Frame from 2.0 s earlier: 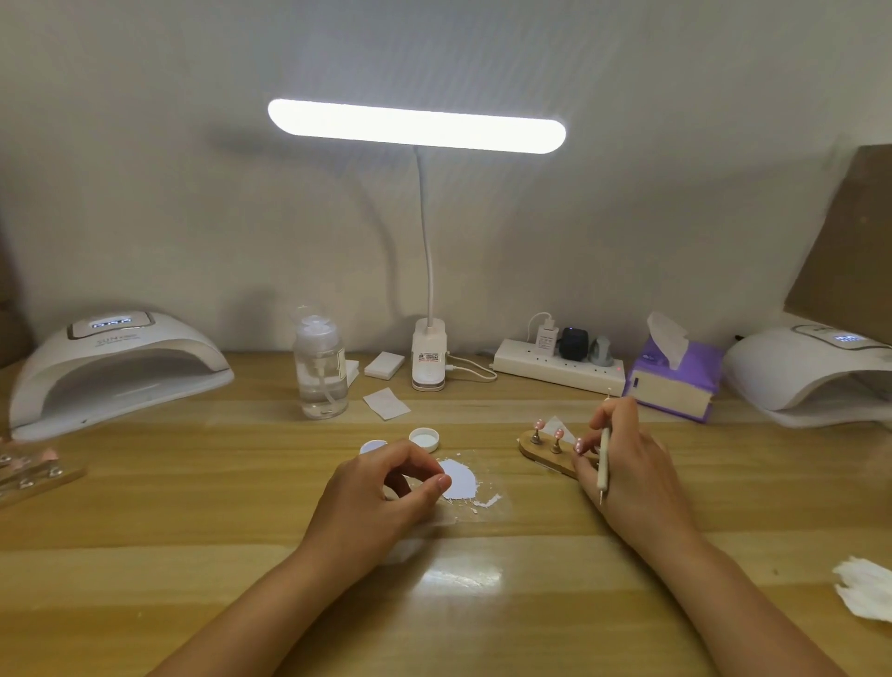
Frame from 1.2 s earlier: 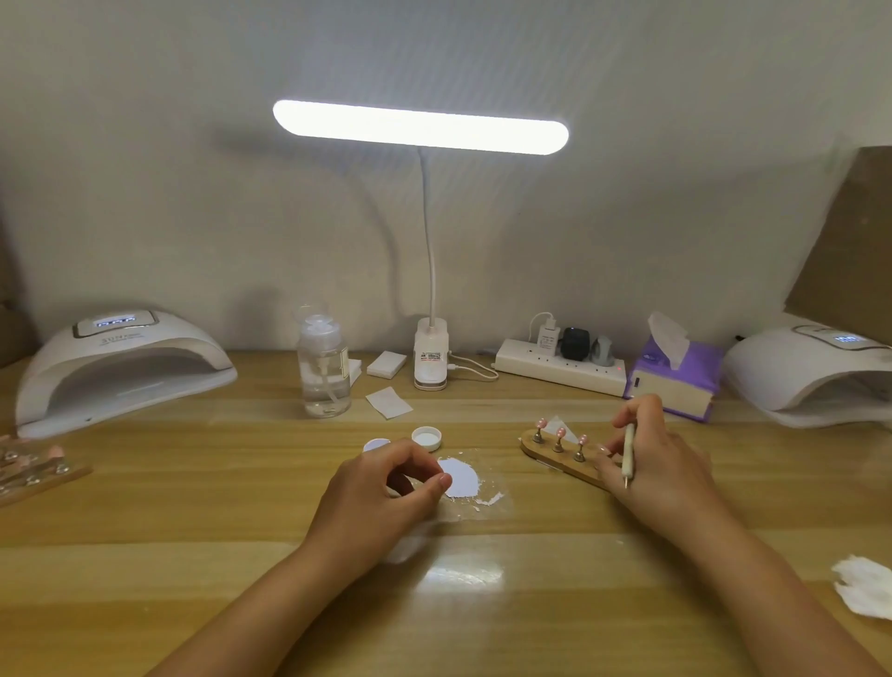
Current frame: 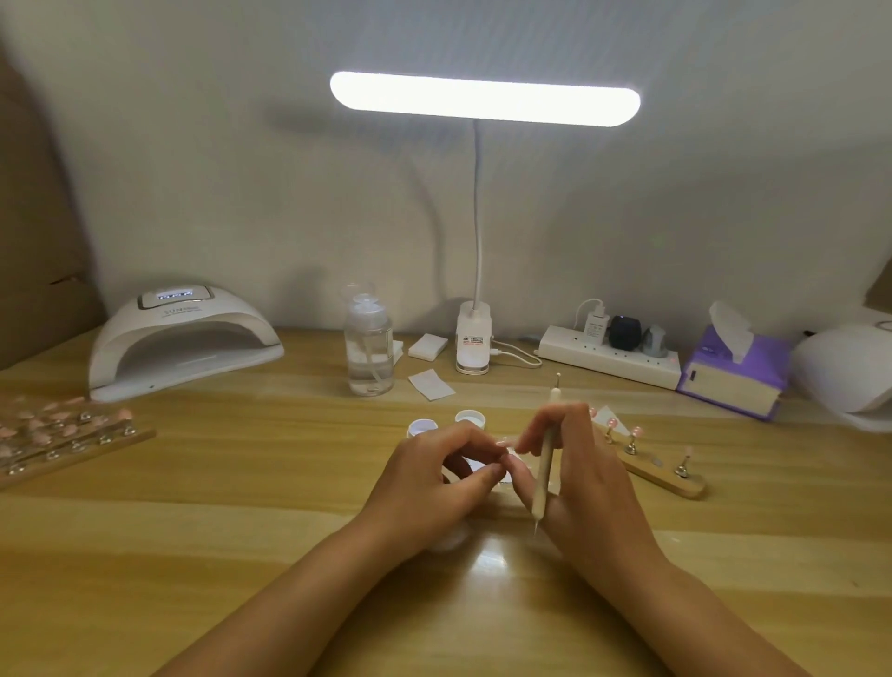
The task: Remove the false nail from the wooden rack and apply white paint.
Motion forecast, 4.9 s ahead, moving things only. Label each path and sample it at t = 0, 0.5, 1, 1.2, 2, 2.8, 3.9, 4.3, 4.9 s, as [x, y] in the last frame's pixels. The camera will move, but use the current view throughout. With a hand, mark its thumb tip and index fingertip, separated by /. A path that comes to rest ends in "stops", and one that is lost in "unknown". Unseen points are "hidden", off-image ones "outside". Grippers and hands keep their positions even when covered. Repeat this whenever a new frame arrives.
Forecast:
cream dotting tool: [545, 458] [583, 455] [572, 463] [573, 461] [579, 457] [591, 460] [583, 466] [581, 466] [603, 459]
pink false nail on metal stand: [506, 454] [478, 441] [493, 465] [493, 464] [495, 481] stops
left hand: [502, 468]/[510, 458] [488, 456]/[478, 452] [491, 474]/[495, 472] [493, 470]/[496, 472] [504, 487]/[500, 486] stops
right hand: [503, 462]/[530, 434] [534, 427]/[540, 440] [530, 451]/[547, 465] [529, 449]/[546, 465] [537, 437]/[553, 458] [538, 448]/[556, 462] [522, 459]/[546, 469] [522, 459]/[544, 468] [523, 428]/[555, 445]

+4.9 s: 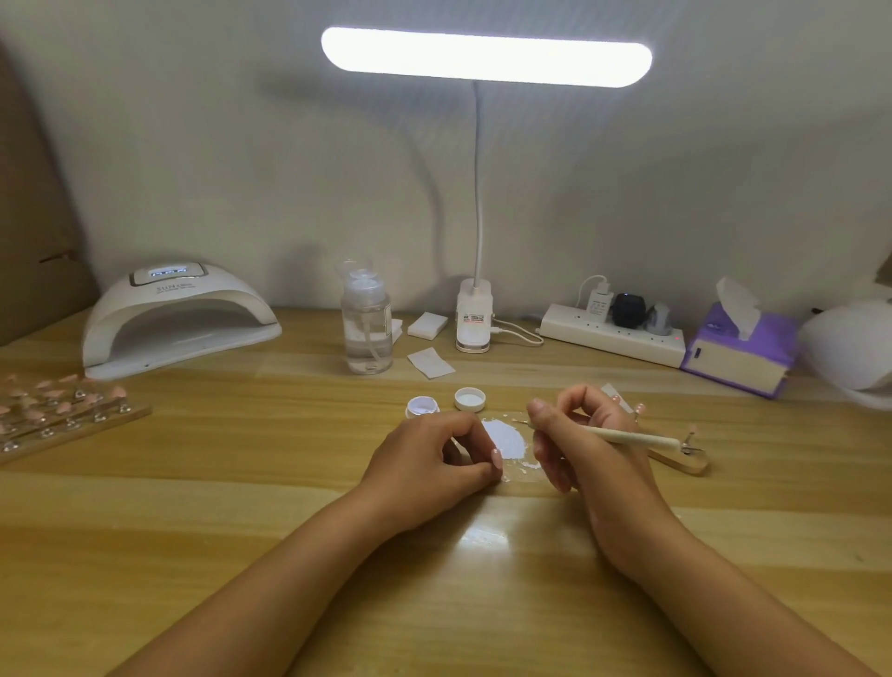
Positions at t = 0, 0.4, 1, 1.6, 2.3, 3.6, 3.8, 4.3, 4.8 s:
cream dotting tool: [606, 434] [587, 443] [585, 444] [605, 439] [590, 445] [587, 443] [587, 444] [626, 441] [564, 453]
pink false nail on metal stand: [496, 459] [496, 460] [496, 460] [497, 460] [495, 457] [497, 458] [497, 458] [497, 451] [493, 418]
left hand: [502, 465]/[495, 460] [501, 467]/[493, 466] [500, 468]/[500, 457] [504, 468]/[497, 459] [503, 463]/[493, 462] [504, 466]/[497, 457] [502, 467]/[495, 463] [502, 457]/[498, 453] [499, 424]/[495, 422]
right hand: [524, 404]/[557, 421] [519, 443]/[541, 448] [516, 444]/[539, 449] [533, 439]/[568, 454] [510, 418]/[536, 428] [519, 448]/[539, 454] [518, 447]/[537, 453] [559, 373]/[575, 397] [517, 440]/[511, 408]

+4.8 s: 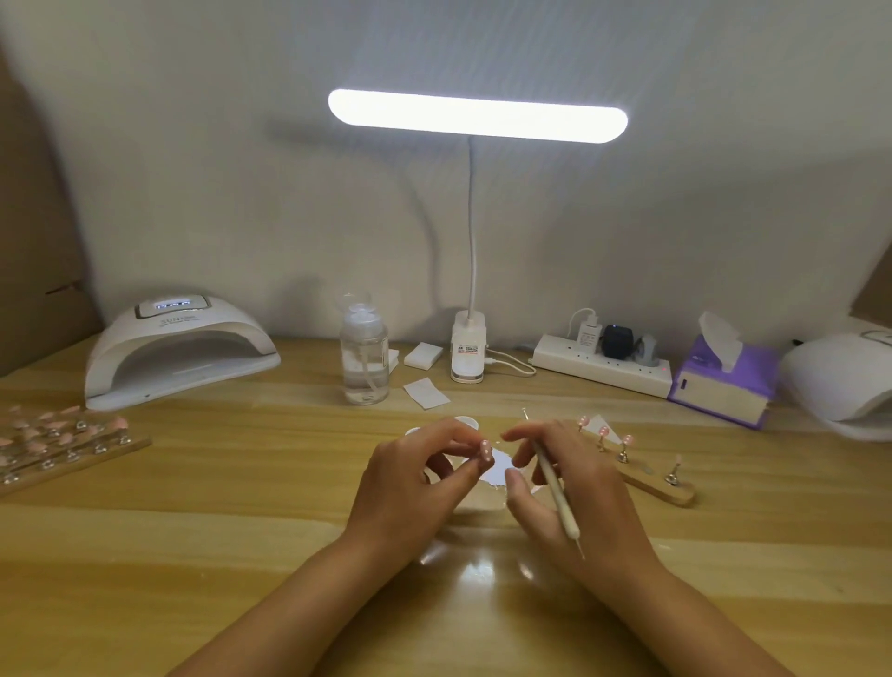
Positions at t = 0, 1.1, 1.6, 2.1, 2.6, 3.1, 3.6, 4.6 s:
cream dotting tool: [553, 486] [551, 493] [648, 442] [709, 466] [694, 471] [630, 463] [592, 468] [594, 469]
wooden nail rack: [641, 477] [641, 477] [641, 477] [641, 477] [635, 468] [562, 425] [516, 440] [517, 444]
pink false nail on metal stand: [485, 451] [495, 454] [591, 406] [652, 453] [649, 460] [575, 421] [545, 441] [547, 445]
pink false nail on metal stand: [675, 470] [675, 470] [675, 470] [675, 470] [675, 470] [603, 428] [572, 442] [574, 448]
left hand: [491, 457]/[487, 454] [487, 464]/[496, 451] [502, 471]/[495, 448] [501, 474]/[491, 452] [501, 472]/[491, 452] [496, 468]/[466, 397] [482, 464]/[473, 406] [476, 457]/[473, 410]
right hand: [508, 473]/[502, 441] [489, 475]/[495, 446] [582, 420]/[592, 406] [646, 455]/[655, 454] [622, 485]/[658, 449] [561, 460]/[599, 410] [534, 474]/[564, 423] [536, 477]/[568, 424]

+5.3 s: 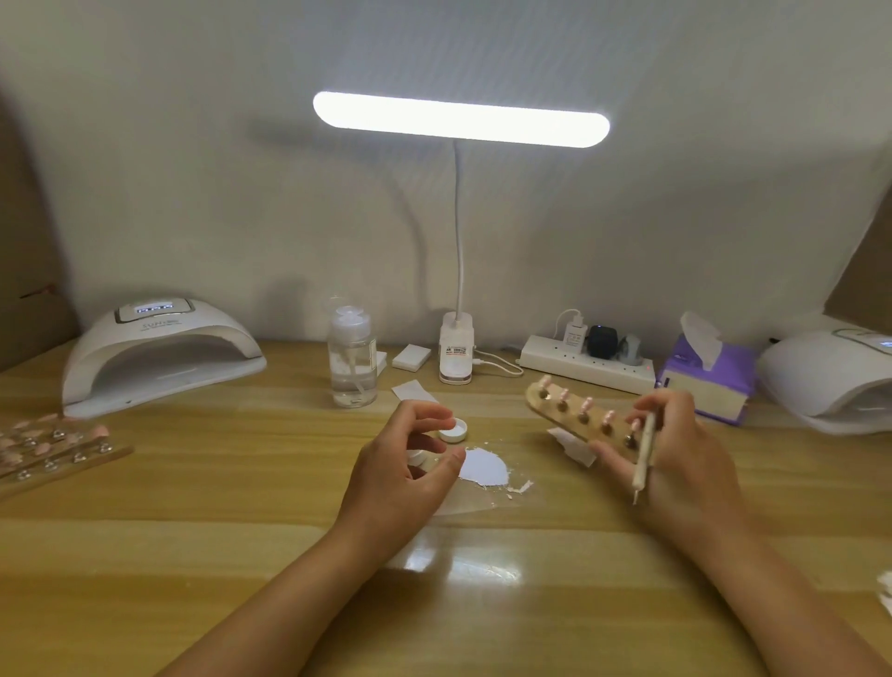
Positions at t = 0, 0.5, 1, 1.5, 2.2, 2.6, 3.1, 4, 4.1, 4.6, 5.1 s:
cream dotting tool: [644, 451] [665, 458] [655, 448] [513, 510] [562, 464] [555, 468] [546, 471] [565, 470] [564, 471] [560, 472] [578, 469]
wooden nail rack: [585, 422] [601, 453] [607, 462] stops
pink false nail on metal stand: [608, 422] [626, 446] stops
pink false nail on metal stand: [633, 433] [649, 456] [645, 437] [493, 505] [466, 458] [470, 461] [473, 467] [479, 485] stops
left hand: [459, 450]/[452, 417] [462, 451]/[461, 441] [470, 469]/[471, 455] [459, 502]/[481, 484] [476, 469]/[462, 471] [465, 462]/[473, 465] [464, 474]/[478, 474] [478, 491]/[481, 490] stops
right hand: [587, 455]/[635, 409] [629, 462]/[658, 429] [628, 443]/[647, 408] [475, 523]/[490, 471] [521, 455]/[533, 461] [512, 458]/[526, 474] [503, 451]/[521, 470] [509, 468]/[532, 476] [507, 469]/[526, 478] [503, 468]/[521, 480] [519, 458]/[543, 474]

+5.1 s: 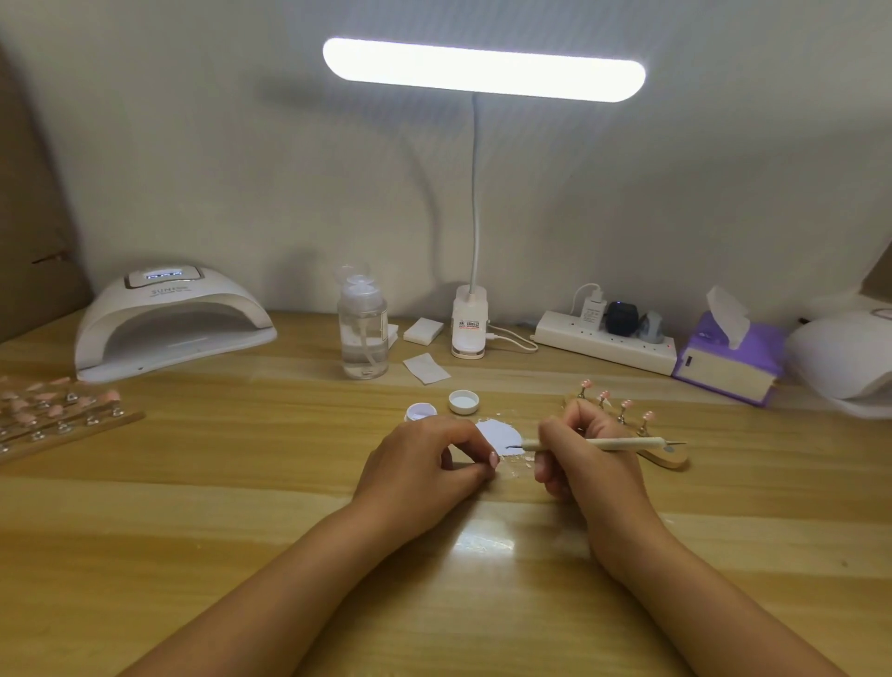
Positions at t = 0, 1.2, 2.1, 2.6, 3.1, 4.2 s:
cream dotting tool: [596, 444] [574, 443] [578, 449] [577, 449] [584, 448] [587, 446]
right hand: [534, 432]/[560, 449] [527, 428]/[547, 444] [514, 447]/[534, 453] [515, 445]/[533, 449] [521, 444]/[546, 453] [520, 442]/[554, 458]

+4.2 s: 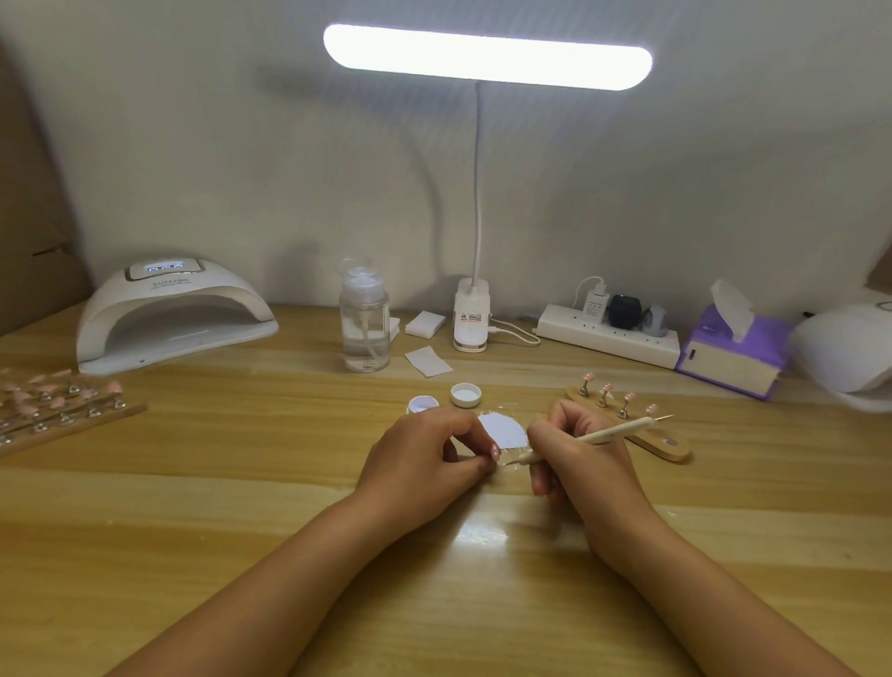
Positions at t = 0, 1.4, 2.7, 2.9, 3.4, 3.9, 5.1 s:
cream dotting tool: [591, 438] [625, 433] [603, 409] [725, 394] [713, 428] [745, 411] [576, 397]
wooden nail rack: [631, 430] [631, 430] [631, 430] [631, 430] [631, 430] [649, 415] [581, 509]
pink false nail on metal stand: [649, 412] [649, 412] [649, 412] [649, 412] [649, 412] [664, 402] [604, 487]
pink false nail on metal stand: [495, 454] [495, 451] [556, 398] [685, 382] [684, 428] [703, 414] [642, 492]
left hand: [495, 459]/[494, 456] [492, 458]/[497, 457] [497, 432]/[507, 417] [498, 434]/[501, 427] [497, 435]/[497, 431] [508, 445]/[501, 432] [522, 487]/[517, 470]
right hand: [523, 435]/[557, 450] [573, 371]/[575, 405] [548, 403]/[567, 363] [673, 386]/[691, 356] [656, 435]/[681, 397] [669, 439]/[702, 388] [595, 390]/[595, 377]

